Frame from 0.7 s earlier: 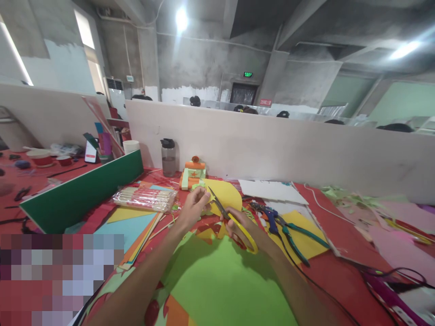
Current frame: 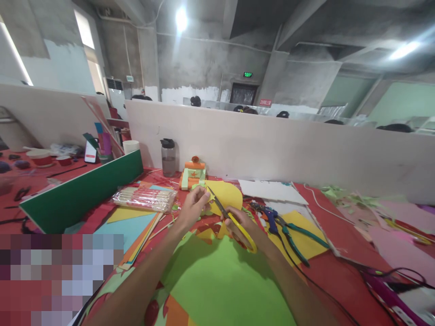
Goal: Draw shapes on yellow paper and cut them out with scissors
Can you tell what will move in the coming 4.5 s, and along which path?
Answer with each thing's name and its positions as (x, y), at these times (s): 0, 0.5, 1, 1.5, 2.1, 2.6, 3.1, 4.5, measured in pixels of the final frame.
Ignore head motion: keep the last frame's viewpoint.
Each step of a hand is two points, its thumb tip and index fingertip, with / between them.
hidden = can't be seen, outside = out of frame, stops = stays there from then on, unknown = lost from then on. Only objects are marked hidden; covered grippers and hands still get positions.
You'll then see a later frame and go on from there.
yellow-handled scissors: (229, 220) (229, 220) (231, 218) (231, 219) (231, 219) (246, 208) (255, 207) (266, 202)
yellow paper sheet: (227, 199) (226, 199) (225, 199) (225, 199) (224, 200) (237, 215) (242, 214) (233, 264)
small yellow paper cutout: hidden hidden hidden hidden hidden (208, 199) (222, 225) (217, 241)
left hand: (212, 192)/(207, 198) (212, 192)/(208, 198) (215, 194)/(210, 201) (215, 196)/(209, 201) (215, 200)/(208, 205) (213, 199)/(207, 204) (230, 221)/(222, 226) (220, 243)/(215, 249)
right hand: (222, 219)/(222, 220) (223, 219)/(222, 220) (223, 221)/(225, 220) (222, 221)/(225, 220) (224, 222)/(227, 222) (242, 207)/(236, 206) (251, 203)/(251, 201) (257, 196)/(258, 196)

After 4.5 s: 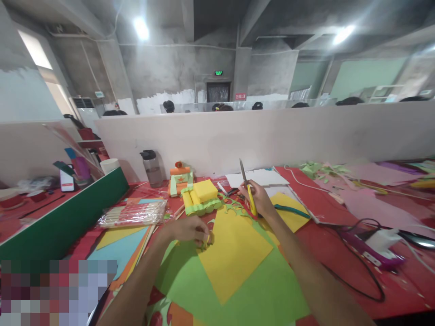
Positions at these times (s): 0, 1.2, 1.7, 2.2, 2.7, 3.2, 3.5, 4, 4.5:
yellow-handled scissors: (249, 190) (230, 200) (227, 202) (220, 209) (216, 215) stops
small yellow paper cutout: (210, 238) (213, 207) (212, 203) (193, 196) (194, 196) stops
left hand: (213, 239)/(210, 246) (218, 211)/(212, 211) (213, 201)/(209, 209) (194, 191)/(196, 201) (198, 194)/(197, 203) (200, 195)/(201, 204) stops
right hand: (239, 187)/(241, 187) (219, 202)/(222, 196) (215, 203)/(219, 198) (214, 214)/(212, 209) (208, 217)/(209, 219) (207, 214)/(207, 216) (206, 214)/(206, 217) (207, 214)/(214, 221) (208, 214)/(214, 221)

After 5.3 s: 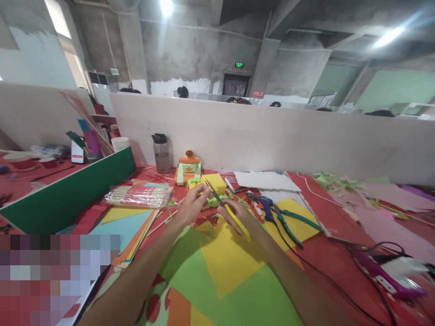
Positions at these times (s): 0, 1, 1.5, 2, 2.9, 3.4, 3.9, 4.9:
yellow-handled scissors: (226, 207) (226, 207) (223, 208) (223, 208) (237, 195) (235, 198) (237, 197) (231, 199)
small yellow paper cutout: (207, 188) (209, 188) (209, 190) (209, 189) (222, 206) (220, 200) (222, 199) (206, 191)
left hand: (212, 187)/(210, 198) (212, 188)/(211, 199) (212, 189)/(210, 199) (212, 189)/(210, 199) (227, 209)/(220, 215) (223, 200)/(217, 207) (222, 200)/(217, 206) (213, 190)/(210, 198)
right hand: (217, 207)/(217, 211) (217, 208)/(217, 209) (216, 206)/(214, 208) (214, 206)/(217, 213) (224, 203)/(226, 194) (222, 204)/(225, 195) (224, 201)/(227, 193) (222, 204)/(221, 194)

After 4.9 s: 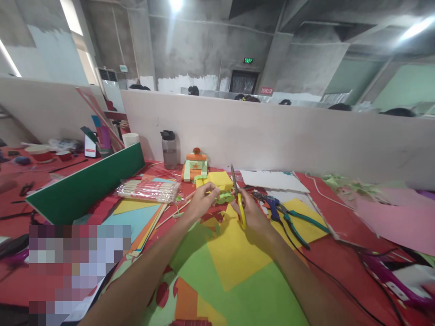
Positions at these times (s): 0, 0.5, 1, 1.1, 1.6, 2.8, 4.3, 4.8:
yellow-handled scissors: (239, 197) (230, 205) stops
small yellow paper cutout: (213, 188) (208, 183) (207, 182) (210, 183) (215, 185) stops
left hand: (221, 188)/(217, 195) (214, 181)/(212, 188) (210, 179)/(210, 187) (214, 181)/(212, 189) (218, 184)/(216, 191) stops
right hand: (229, 202)/(228, 191) (222, 220)/(222, 201) unknown

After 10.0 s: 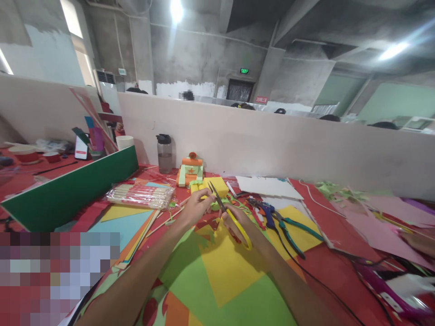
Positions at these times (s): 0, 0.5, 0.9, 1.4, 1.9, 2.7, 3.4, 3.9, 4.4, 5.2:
yellow-handled scissors: (226, 213) (225, 212) (235, 212) (238, 215) (238, 215) (241, 226) (233, 240) (238, 232) stops
small yellow paper cutout: (213, 196) (213, 195) (214, 198) (217, 203) (217, 203) (201, 186) hidden hidden hidden hidden
left hand: (216, 195)/(213, 202) (215, 194)/(214, 201) (215, 201)/(213, 205) (215, 208)/(215, 212) (214, 208)/(215, 211) (204, 187)/(198, 190) (184, 228)/(186, 228) (183, 232)/(187, 234) (184, 239)/(191, 236) (178, 231)/(184, 236)
right hand: (221, 210)/(219, 216) (220, 210)/(220, 217) (229, 214)/(224, 216) (233, 222)/(230, 223) (231, 222)/(232, 224) (237, 234)/(237, 226) (247, 243)/(234, 241) (246, 239)/(241, 234) (243, 232)/(239, 231) (240, 230)/(238, 232)

